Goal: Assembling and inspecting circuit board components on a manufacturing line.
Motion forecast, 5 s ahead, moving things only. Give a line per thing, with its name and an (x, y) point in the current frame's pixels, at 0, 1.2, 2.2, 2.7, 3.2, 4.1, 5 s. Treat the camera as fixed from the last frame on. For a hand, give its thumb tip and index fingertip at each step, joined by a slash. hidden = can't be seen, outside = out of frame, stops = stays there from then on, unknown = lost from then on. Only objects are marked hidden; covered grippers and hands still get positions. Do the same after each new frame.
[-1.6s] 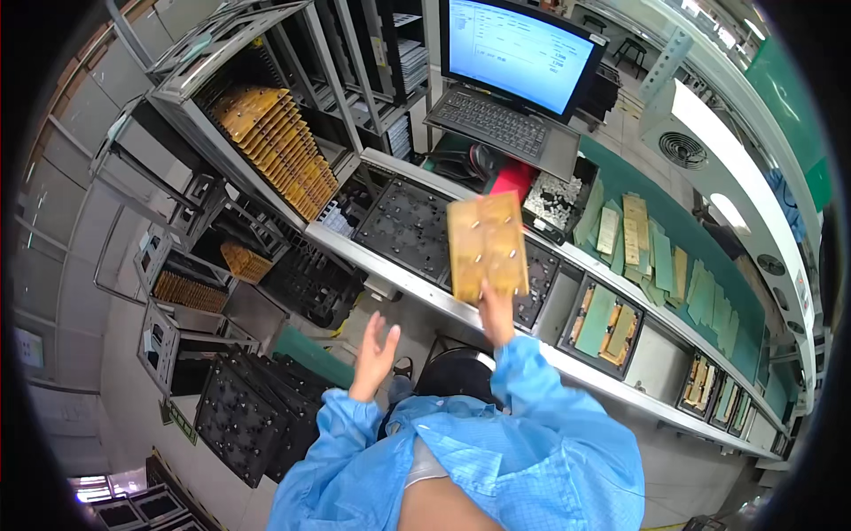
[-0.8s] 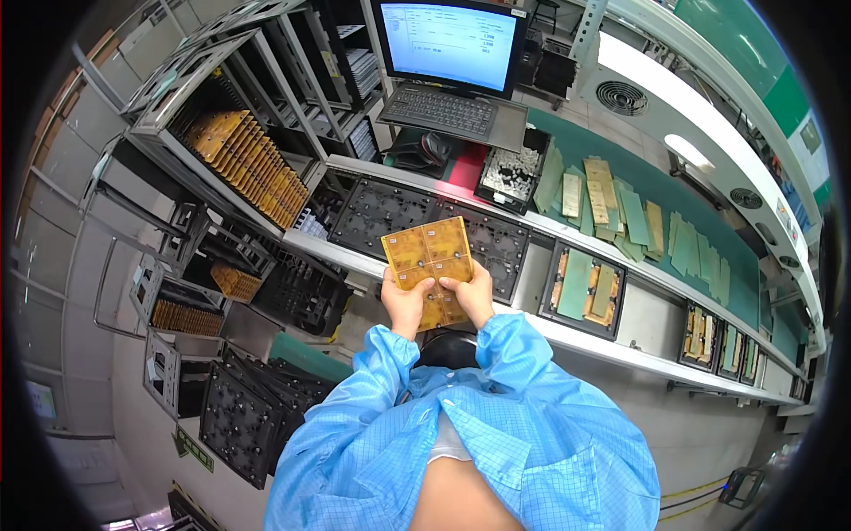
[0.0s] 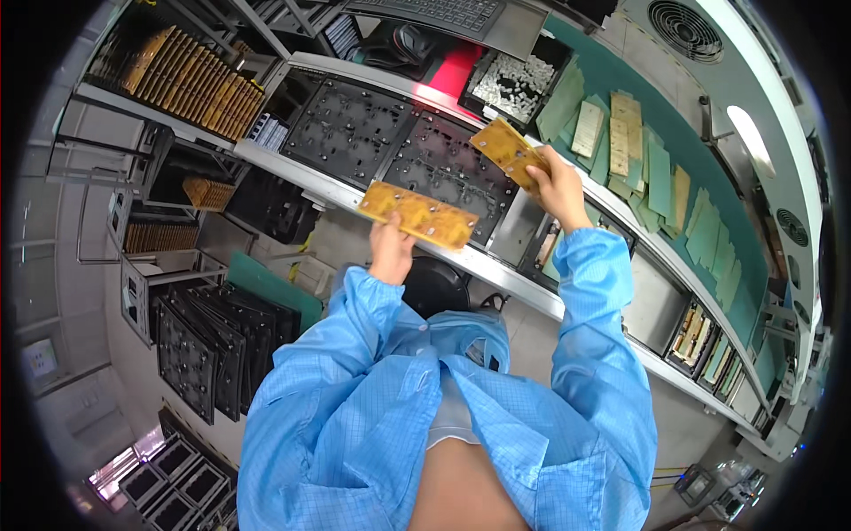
yellow circuit board strip: (512, 153) (481, 154) (482, 159) stops
yellow circuit board strip: (418, 215) (456, 209) stops
yellow circuit board strip: hidden hidden (452, 137) (463, 91) (400, 113) (361, 70) (377, 124)
yellow circuit board strip: hidden hidden (408, 157) (426, 104) (352, 141) (304, 144) (350, 155)
left hand: (395, 210)/(395, 201) (151, 74)/(135, 76) (406, 219)/(408, 175) (359, 173)/(352, 155) (361, 143)/(343, 118) (314, 131)/(295, 125) (326, 244)/(324, 241)
right hand: (530, 167)/(536, 152) (494, 159)/(490, 134) (430, 153)/(428, 134) (437, 115)/(443, 107) (444, 178)/(440, 119) (381, 92)/(392, 76) (498, 322)/(499, 329)

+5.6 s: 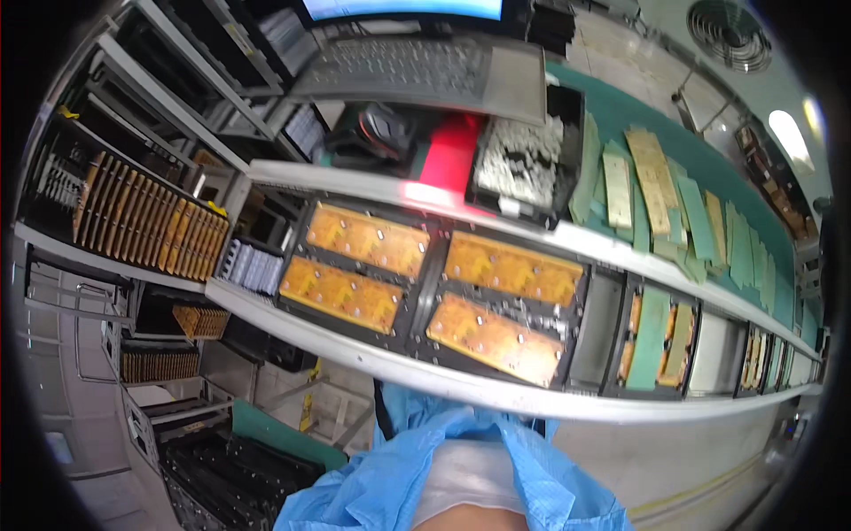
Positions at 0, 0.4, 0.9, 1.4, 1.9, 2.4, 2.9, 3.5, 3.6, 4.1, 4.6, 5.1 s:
yellow circuit board strip: (512, 268) (512, 268) (512, 268) (509, 263) (504, 268) (496, 273) (491, 288) (484, 290) stops
yellow circuit board strip: (495, 340) (495, 340) (495, 340) (495, 340) (495, 340) (495, 340) (495, 340) (476, 349) (473, 349) (478, 333) (473, 338) (472, 338)
black carrier tray: (503, 305) (503, 305) (505, 304) (474, 311) stops
left hand: (354, 403)/(348, 399) (338, 415)/(332, 412) (388, 320)/(391, 297) (459, 236)/(476, 213) (448, 236)/(450, 222) (420, 277)/(421, 268) (432, 273)/(447, 249) (426, 332)/(445, 298) (424, 334)/(436, 304) (433, 303)/(438, 294) (421, 319)/(443, 297) (449, 334)/(452, 318)
right hand: (541, 430)/(537, 439) (578, 445)/(562, 449) (581, 345)/(590, 330) (563, 337)/(565, 325) (558, 267)/(555, 254) (554, 269)/(546, 261) (551, 295)/(546, 276) (505, 364)/(514, 332) (499, 366)/(506, 335) (519, 317)/(518, 314) (536, 335)/(528, 322) (535, 337)/(538, 329)

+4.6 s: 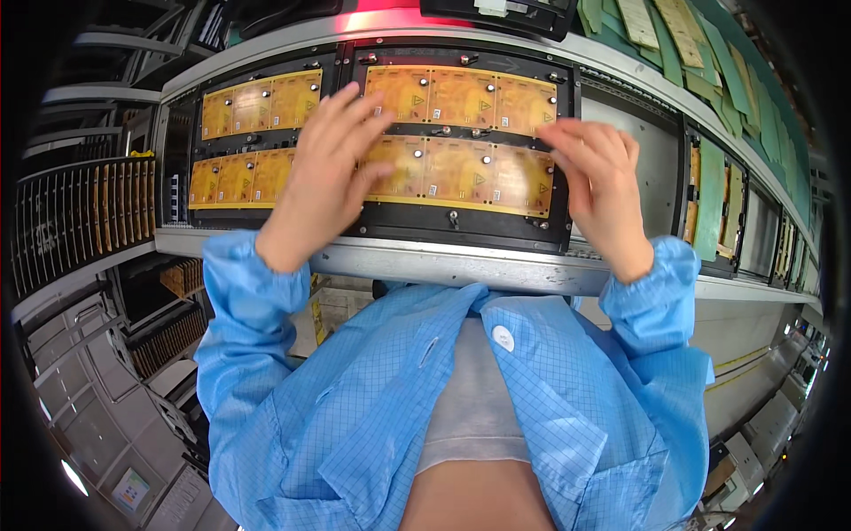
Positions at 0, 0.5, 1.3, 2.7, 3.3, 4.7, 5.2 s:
left hand: (372, 160)/(392, 115) (421, 174)/(419, 148) (416, 123)/(436, 110) (338, 162)/(348, 144) (354, 143)/(352, 140) (369, 71)/(357, 62) (379, 69)/(369, 71)
right hand: (562, 158)/(545, 135) (561, 163)/(564, 149) (517, 153)/(525, 137) (474, 226)/(474, 222) (575, 181)/(579, 155) (567, 142)/(573, 113) (566, 124)/(572, 126)

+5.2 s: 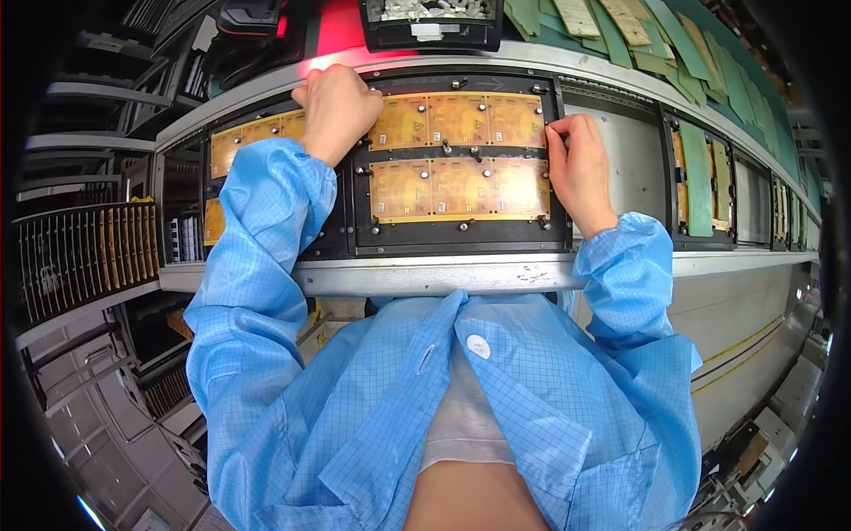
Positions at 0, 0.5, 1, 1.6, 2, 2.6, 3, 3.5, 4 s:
yellow circuit board strip: (257, 135) (257, 135) (257, 135) (257, 135) (257, 135) (260, 155) stops
yellow circuit board strip: (214, 222) (214, 222) (214, 222) (214, 222) (214, 222) (214, 222) (214, 222) (283, 207) (279, 207)
left hand: (372, 98)/(362, 101) (447, 178)/(418, 126) (450, 198)/(421, 121) (455, 202)/(426, 124) (455, 199)/(422, 121) (305, 150)/(288, 116) (285, 150)/(278, 117) (279, 214)/(265, 176) (284, 195)/(265, 174)
right hand: (551, 129)/(557, 130) (549, 90)/(562, 85) (543, 88)/(564, 95) (481, 81)/(500, 65) (452, 82)/(478, 74) (399, 114)/(425, 96) (376, 149)/(391, 132) (361, 183)/(369, 167) (359, 176)/(362, 162)

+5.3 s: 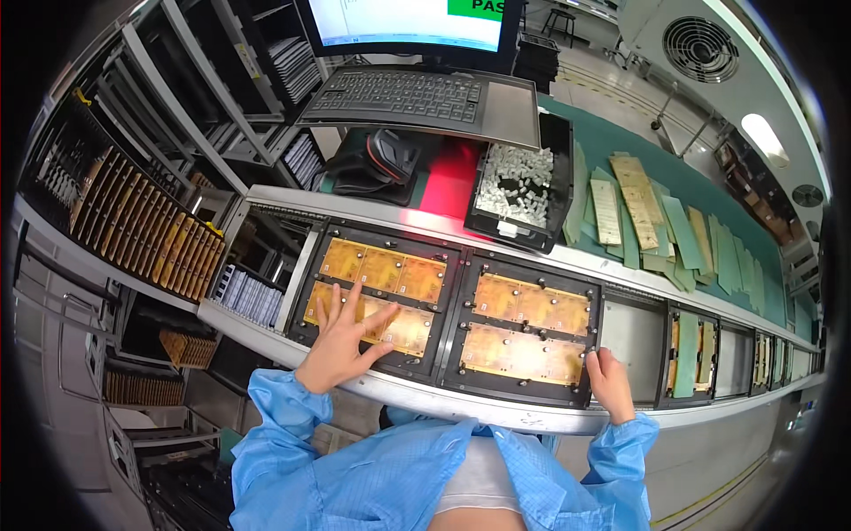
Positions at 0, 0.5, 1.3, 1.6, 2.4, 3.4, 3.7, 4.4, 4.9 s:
yellow circuit board strip: (383, 269) (383, 269) (383, 269) (383, 269) (383, 269) (354, 258) (361, 256) (366, 261) (374, 260)
yellow circuit board strip: (368, 319) (352, 309) (352, 309) (355, 310) (362, 314) (350, 309) (354, 307) (349, 310) (359, 312)
black carrier tray: (527, 331) (501, 322) (494, 332) stops
left hand: (392, 348)/(397, 309) (416, 351)/(423, 343) (427, 363)/(438, 347) (503, 231)/(508, 218) (346, 285)/(340, 255) (324, 272)/(319, 262) (320, 261)/(315, 257) (308, 265)/(308, 254) (345, 300)/(344, 270)
right hand: (591, 354)/(597, 361) (574, 349)/(573, 351) (594, 341)/(595, 332) (548, 216)/(540, 203) (445, 234)/(459, 223) (386, 314)/(369, 267) (390, 310)/(372, 266) (373, 312)/(349, 280) (390, 318)/(362, 294)

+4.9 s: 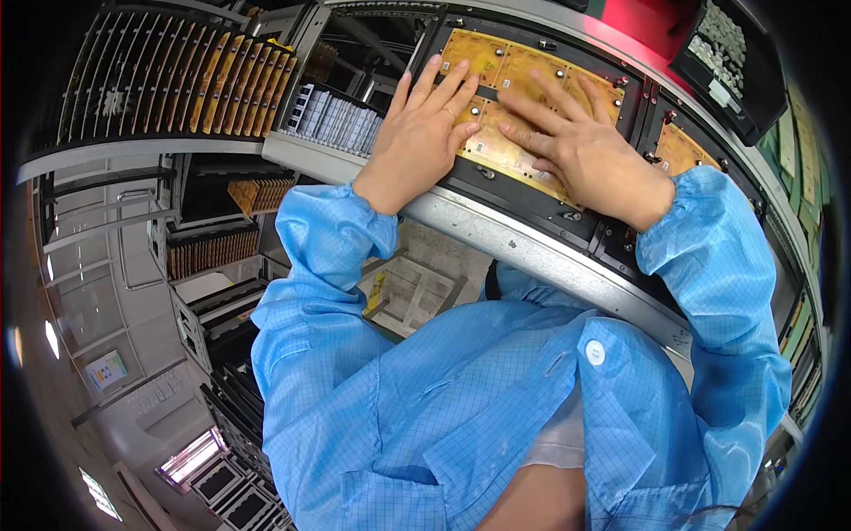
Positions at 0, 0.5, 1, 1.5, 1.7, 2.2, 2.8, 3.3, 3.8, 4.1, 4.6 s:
yellow circuit board strip: (501, 146) (510, 141) (509, 143) (510, 184) (503, 179) (639, 171) (628, 140) (635, 141) (626, 155) (622, 144) (640, 138)
left hand: (473, 126)/(474, 83) (436, 95)/(444, 66) (458, 103)/(463, 88) (456, 170)/(455, 145) (461, 171)/(457, 141) (352, 131)/(363, 114) (352, 132)/(362, 111) (357, 129)/(368, 107) (363, 131)/(378, 111) (366, 131)/(381, 111) (533, 191)/(519, 135)
right hand: (540, 162)/(503, 120) (568, 121)/(565, 100) (577, 138)/(578, 123) (571, 212)/(575, 153) (572, 227)/(549, 179) (688, 169)/(673, 169) (681, 122)/(665, 114) (687, 121)/(672, 114) (677, 129)/(660, 125) (675, 128)/(659, 123) (695, 132)/(678, 121)

